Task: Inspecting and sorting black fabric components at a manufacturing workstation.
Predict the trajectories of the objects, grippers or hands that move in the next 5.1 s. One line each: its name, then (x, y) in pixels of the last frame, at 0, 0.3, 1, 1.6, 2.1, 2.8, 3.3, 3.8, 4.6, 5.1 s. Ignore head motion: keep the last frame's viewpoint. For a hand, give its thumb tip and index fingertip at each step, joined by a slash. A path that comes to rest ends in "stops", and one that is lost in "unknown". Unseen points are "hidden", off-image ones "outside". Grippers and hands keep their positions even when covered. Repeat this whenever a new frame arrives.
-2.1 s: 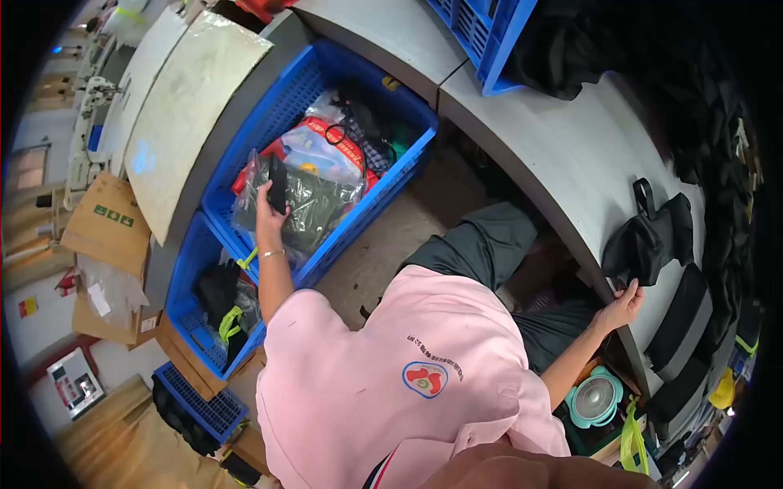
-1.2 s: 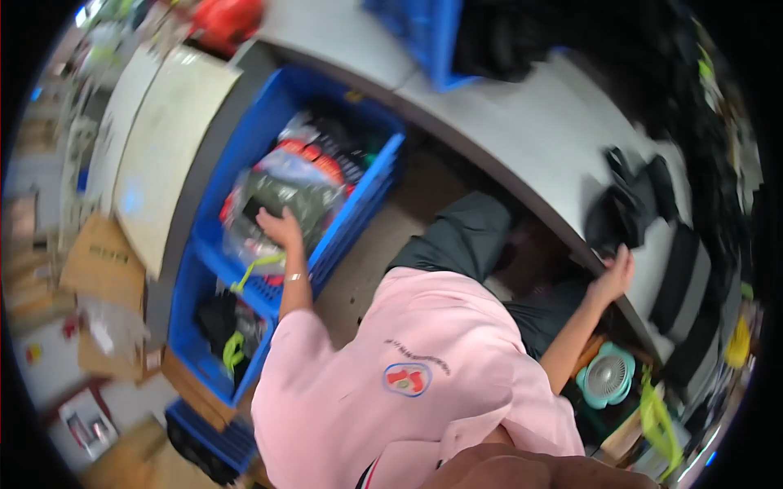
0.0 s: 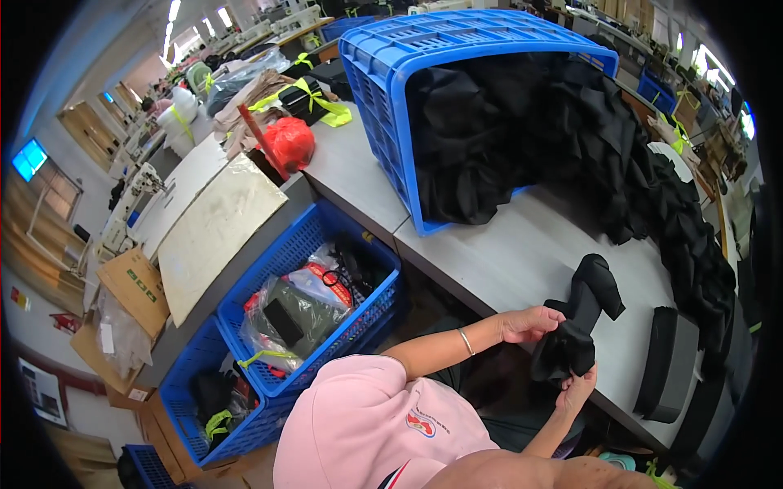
black fabric sleeve with loop: (580, 320) (579, 321) (589, 320) (600, 307) (592, 305) (592, 305) (592, 305) (598, 300) (597, 352) (605, 353)
dark gray rectangular insert panel: (679, 364) (679, 364) (679, 364) (679, 364) (678, 366) (584, 387) (566, 390) (550, 375) hidden hidden
left hand: (558, 326)/(568, 326) (555, 338)/(563, 336) (559, 308)/(566, 310) (555, 296)/(566, 292) (551, 316)/(555, 299) (552, 393)/(550, 414) (561, 406)/(566, 403) (547, 310)/(560, 303) (539, 377)/(570, 348) (554, 374)/(584, 361)
right hand: (571, 364)/(581, 355) (574, 363)/(583, 353) (602, 370)/(609, 367) (603, 358)/(614, 349) (664, 383)/(671, 380) (542, 413)/(545, 414) (549, 430)/(568, 430) (540, 409)/(555, 397) (596, 370)/(595, 357) (592, 376)/(593, 360)

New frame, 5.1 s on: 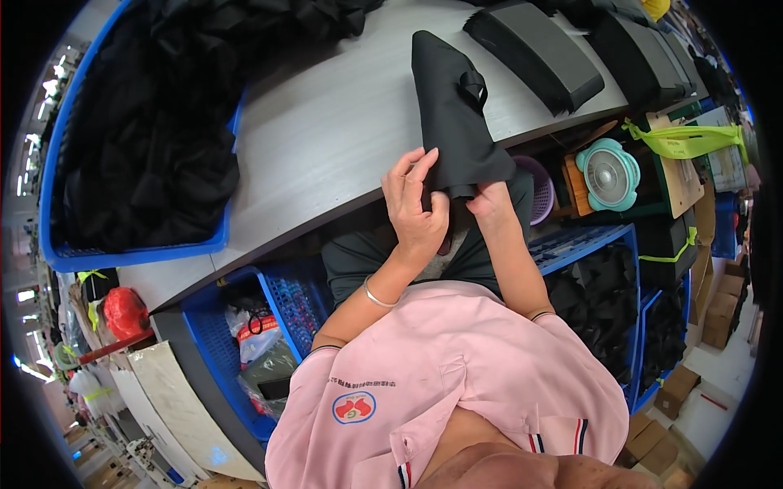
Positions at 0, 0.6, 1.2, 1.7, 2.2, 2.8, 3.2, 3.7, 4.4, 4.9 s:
black fabric sleeve with loop: (454, 116) (452, 119) (452, 118) (432, 120) (432, 106) (426, 124) (405, 171) (438, 194) (433, 198) (441, 205)
left hand: (431, 190)/(436, 154) (431, 190)/(443, 160) (430, 194)/(434, 159) (399, 193)/(404, 175) (435, 196)/(442, 191) (403, 199)/(402, 186) (397, 192)/(396, 181) (395, 199)/(404, 187) (411, 188)/(415, 176) (425, 206)/(419, 185)

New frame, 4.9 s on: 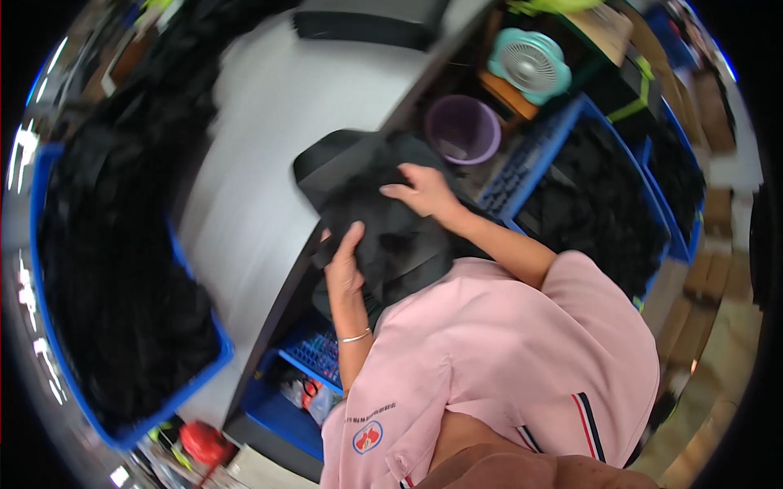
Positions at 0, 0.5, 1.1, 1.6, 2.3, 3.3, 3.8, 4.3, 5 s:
black fabric sleeve with loop: (373, 214) (399, 200) (618, 189) hidden hidden hidden hidden hidden hidden
black fabric sleeve with loop: hidden hidden hidden (172, 126) (169, 118) (279, 186) (352, 195) (296, 228) (335, 262)
left hand: (359, 225)/(345, 207) (396, 223)/(387, 206) (382, 244)/(374, 227) (320, 237)/(315, 226) (201, 127)/(185, 130) (322, 195)/(318, 190) (441, 249)/(442, 239) (246, 200)/(254, 192) (298, 211)/(304, 209)
right hand: (385, 189)/(402, 185) (424, 210)/(455, 209) (636, 205)/(637, 202) (527, 153)/(527, 139) (332, 147)/(321, 140) (355, 222)/(344, 206) (275, 164)/(276, 161) (344, 248)/(333, 246) (342, 194)/(337, 198)

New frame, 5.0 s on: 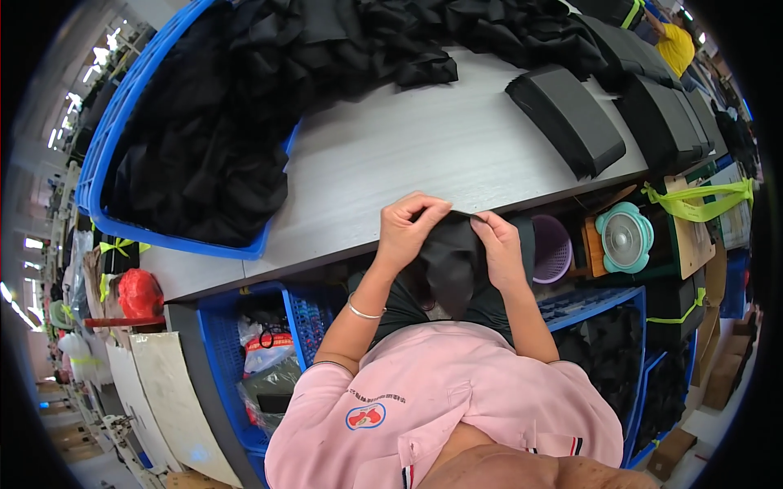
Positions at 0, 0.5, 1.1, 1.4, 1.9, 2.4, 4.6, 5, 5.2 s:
black fabric sleeve with loop: (450, 259) (484, 301) (423, 249) (418, 248) (433, 214) (418, 199) (440, 176) (439, 176) (438, 169)
left hand: (443, 206)/(447, 208) (467, 277)/(481, 277) (472, 214)/(480, 196) (442, 198)/(439, 178) (460, 227)/(465, 204) (426, 216)/(423, 188) (415, 201)/(414, 185) (407, 196)/(407, 185) (393, 189)/(391, 177)
right hand: (472, 222)/(465, 221) (407, 248)/(407, 256) (489, 220)/(484, 219) (486, 220)/(482, 234) (486, 209)/(499, 184) (494, 206)/(503, 213) (478, 195)/(461, 187) (448, 218)/(447, 206) (487, 191)/(493, 185)

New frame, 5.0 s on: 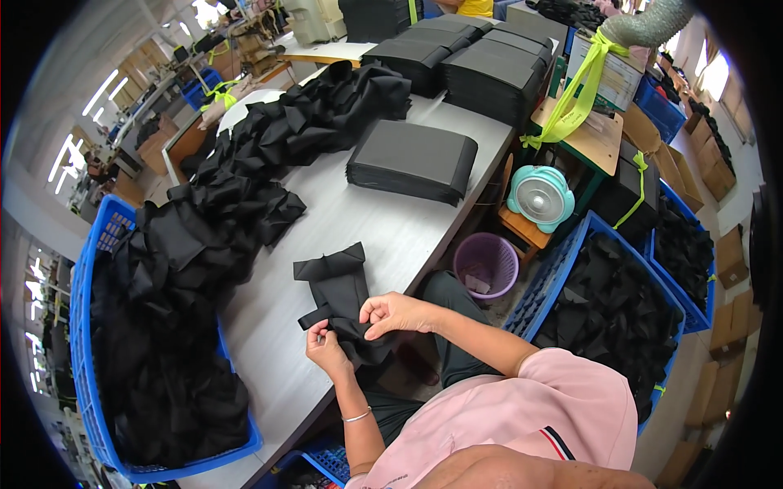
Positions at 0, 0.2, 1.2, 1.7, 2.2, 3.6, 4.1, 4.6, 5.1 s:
black fabric sleeve with loop: (343, 303) (336, 300) (330, 287) (330, 287) (330, 287) (375, 277) (377, 280) stops
dark gray rectangular insert panel: (414, 153) (414, 153) (411, 151) (409, 257) (422, 322) hidden hidden hidden hidden
left hand: (334, 331)/(328, 323) (318, 336)/(309, 329) (334, 337)/(311, 335) (406, 330)/(409, 312) (426, 333)/(447, 307) (390, 370)/(368, 346) (397, 346)/(377, 323) (395, 355)/(382, 328) (402, 354)/(383, 330)
right hand: (369, 336)/(362, 324) (387, 287)/(387, 279) (428, 173)/(431, 160) (427, 300)/(434, 297) (469, 345)/(469, 340) (399, 298)/(393, 286) (408, 292)/(392, 288) (410, 296)/(393, 293) (408, 298)/(389, 295)

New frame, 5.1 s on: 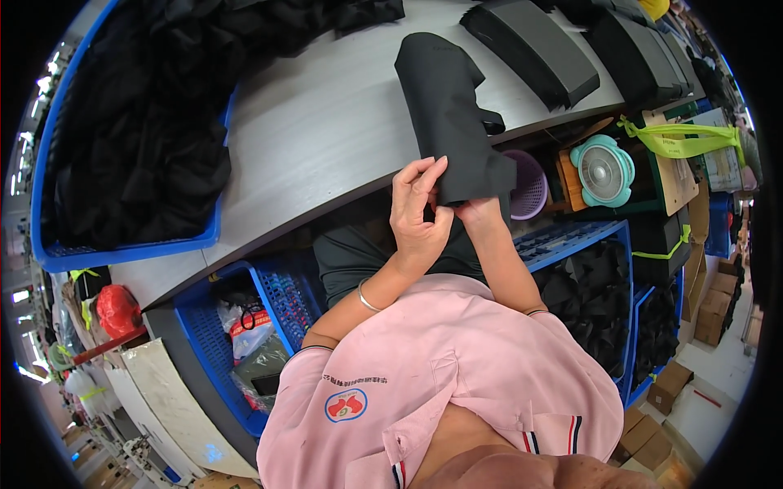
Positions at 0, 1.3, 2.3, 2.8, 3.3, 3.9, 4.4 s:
black fabric sleeve with loop: (450, 120) (426, 121) (399, 202) (480, 207) (602, 281) hidden hidden
black fabric sleeve with loop: (369, 12) (369, 12) (369, 12) (369, 12) (369, 12) (369, 12) (351, 47)
left hand: (437, 202)/(442, 163) (431, 205)/(439, 205) (407, 214)/(402, 188) (476, 233)/(480, 197) (458, 233)/(461, 216) (325, 158)/(325, 149) (342, 159)/(324, 144)
right hand: (473, 152)/(452, 138) (412, 194)/(406, 183) (443, 207)/(434, 202) (528, 225)/(533, 225) (635, 295)/(637, 301) (414, 77)/(407, 66) (363, 94)/(361, 80)

